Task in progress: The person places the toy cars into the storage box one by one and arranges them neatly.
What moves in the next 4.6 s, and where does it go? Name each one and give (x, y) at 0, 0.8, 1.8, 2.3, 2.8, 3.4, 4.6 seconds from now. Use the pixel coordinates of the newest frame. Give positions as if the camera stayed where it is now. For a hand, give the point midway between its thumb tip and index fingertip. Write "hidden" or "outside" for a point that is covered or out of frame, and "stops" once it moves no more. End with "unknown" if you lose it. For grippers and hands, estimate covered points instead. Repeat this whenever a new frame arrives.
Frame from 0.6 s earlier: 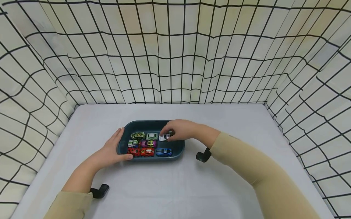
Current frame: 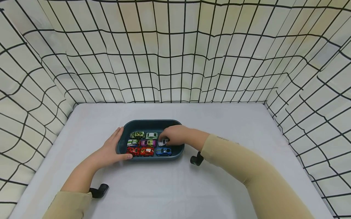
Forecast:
right hand: (156, 142) (156, 141) (157, 135) (174, 130) (205, 139) (223, 145) (218, 143)

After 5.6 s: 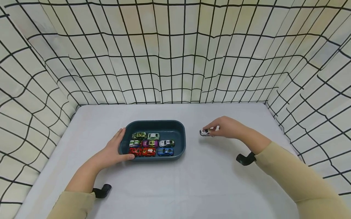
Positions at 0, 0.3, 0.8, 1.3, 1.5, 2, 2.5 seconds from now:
white toy car with red and black markings: (208, 131) (196, 128) (178, 126) (170, 132) (168, 131) (168, 136) (167, 136)
right hand: (199, 132) (188, 129) (170, 128) (160, 132) (159, 132) stops

